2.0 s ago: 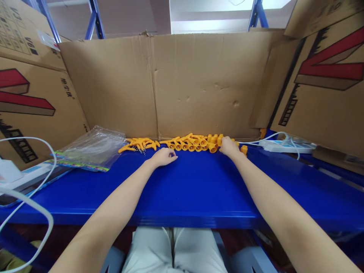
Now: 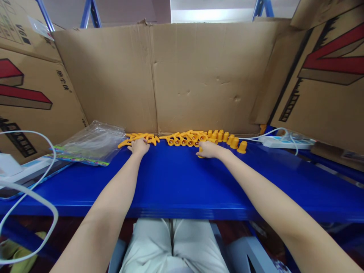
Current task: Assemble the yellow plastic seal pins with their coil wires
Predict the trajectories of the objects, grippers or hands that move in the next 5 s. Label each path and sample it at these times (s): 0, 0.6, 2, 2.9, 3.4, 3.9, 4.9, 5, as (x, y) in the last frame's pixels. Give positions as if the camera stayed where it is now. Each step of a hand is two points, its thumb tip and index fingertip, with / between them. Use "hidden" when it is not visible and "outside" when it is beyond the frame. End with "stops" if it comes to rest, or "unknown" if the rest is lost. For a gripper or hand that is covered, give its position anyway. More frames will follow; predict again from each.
yellow bell-shaped plastic sleeve: (201, 152) (198, 150) (195, 149) (192, 147) (191, 147) (188, 147) stops
right hand: (197, 154)/(199, 152) (194, 154)/(195, 151) (190, 156)/(193, 151) (192, 151)/(190, 147) (192, 150)/(187, 146) (186, 151)/(182, 145) (186, 147)/(188, 146) (187, 149)/(188, 145)

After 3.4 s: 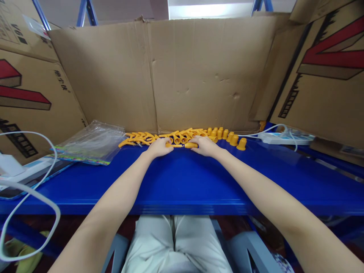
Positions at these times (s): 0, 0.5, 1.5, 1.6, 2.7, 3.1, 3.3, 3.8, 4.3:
right hand: (192, 148)/(187, 144) (186, 149)/(182, 143) (186, 145)/(188, 144) (187, 147)/(188, 143) (186, 141)/(188, 144) (187, 144)/(188, 144) (187, 143)/(187, 144) (186, 142)/(188, 145) (190, 138)/(189, 138)

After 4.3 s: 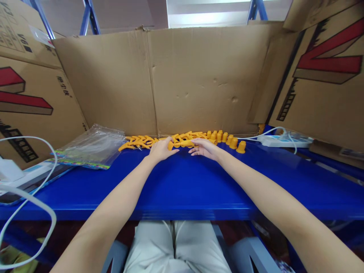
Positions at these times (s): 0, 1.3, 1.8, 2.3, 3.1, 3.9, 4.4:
yellow bell-shaped plastic sleeve: (188, 143) (209, 138) (213, 139) (213, 139) (213, 139) hidden hidden
yellow T-handle pin with metal coil: (172, 145) (204, 132) (203, 133) (203, 133) (203, 133) hidden hidden
left hand: (178, 150)/(172, 141) (177, 152)/(178, 141) (177, 152)/(178, 145) (177, 153)/(177, 152) stops
right hand: (190, 141)/(189, 141) (207, 140)/(204, 137) (225, 133)/(221, 127) (220, 132)/(215, 129) (208, 135)/(208, 133) (211, 134)/(211, 135) (215, 128)/(215, 130)

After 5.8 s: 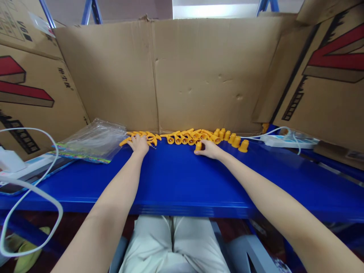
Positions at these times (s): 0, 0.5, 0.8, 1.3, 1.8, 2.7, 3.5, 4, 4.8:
yellow bell-shaped plastic sleeve: (198, 148) (197, 146) (194, 147) (193, 146) (190, 146) (191, 146) (190, 144) stops
yellow T-handle pin with metal coil: (142, 139) (151, 140) (162, 139) (168, 143) (172, 146) stops
left hand: (144, 140)/(146, 140) (148, 143)/(148, 139) (160, 140)/(163, 137) (166, 145)/(168, 141) (174, 149)/(173, 145) (174, 152)/(174, 148) (174, 149)/(174, 145) stops
right hand: (195, 152)/(198, 148) (194, 152)/(196, 147) (195, 151)/(193, 146) (193, 151)/(190, 145) (191, 150)/(187, 145) (191, 152)/(186, 142) (192, 141)/(193, 144) (191, 144)/(193, 146) (192, 147)/(190, 141)

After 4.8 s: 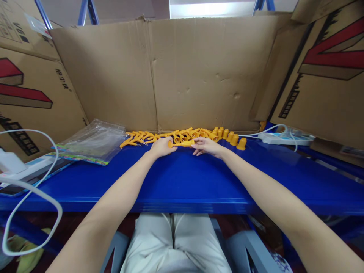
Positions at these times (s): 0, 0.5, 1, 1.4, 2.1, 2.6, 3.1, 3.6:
yellow bell-shaped plastic sleeve: (188, 143) (187, 143) (187, 143) (188, 144) (188, 144) (188, 143) (187, 141) (201, 114)
yellow T-handle pin with metal coil: (171, 144) (171, 145) (171, 145) (171, 145) (171, 145) (171, 145) (171, 142) (189, 112)
left hand: (176, 148)/(172, 144) (176, 149)/(172, 145) (176, 148)/(172, 145) (176, 149)/(172, 145) (175, 149)/(172, 145) (176, 149)/(173, 144) (177, 148)/(174, 140) (174, 141)/(173, 138)
right hand: (191, 146)/(189, 140) (190, 144)/(190, 145) (190, 144)/(188, 144) (190, 149)/(187, 140) (189, 147)/(187, 142) (189, 146)/(188, 144) (190, 141)/(189, 138) (201, 115)/(203, 112)

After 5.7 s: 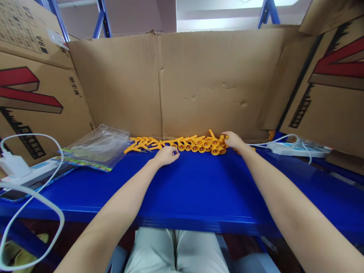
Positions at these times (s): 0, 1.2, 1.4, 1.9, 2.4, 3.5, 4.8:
yellow bell-shaped plastic sleeve: hidden (222, 123) (210, 139) (195, 157) (195, 155) (197, 151) (196, 151)
yellow T-handle pin with metal coil: hidden hidden hidden (141, 148) (144, 137) (156, 129) (167, 145)
left hand: (178, 155)/(178, 157) (156, 146)/(156, 141) (150, 152)/(151, 145) (146, 149)/(148, 147) (146, 135)/(147, 132) (162, 132)/(163, 129) (169, 148)/(171, 141)

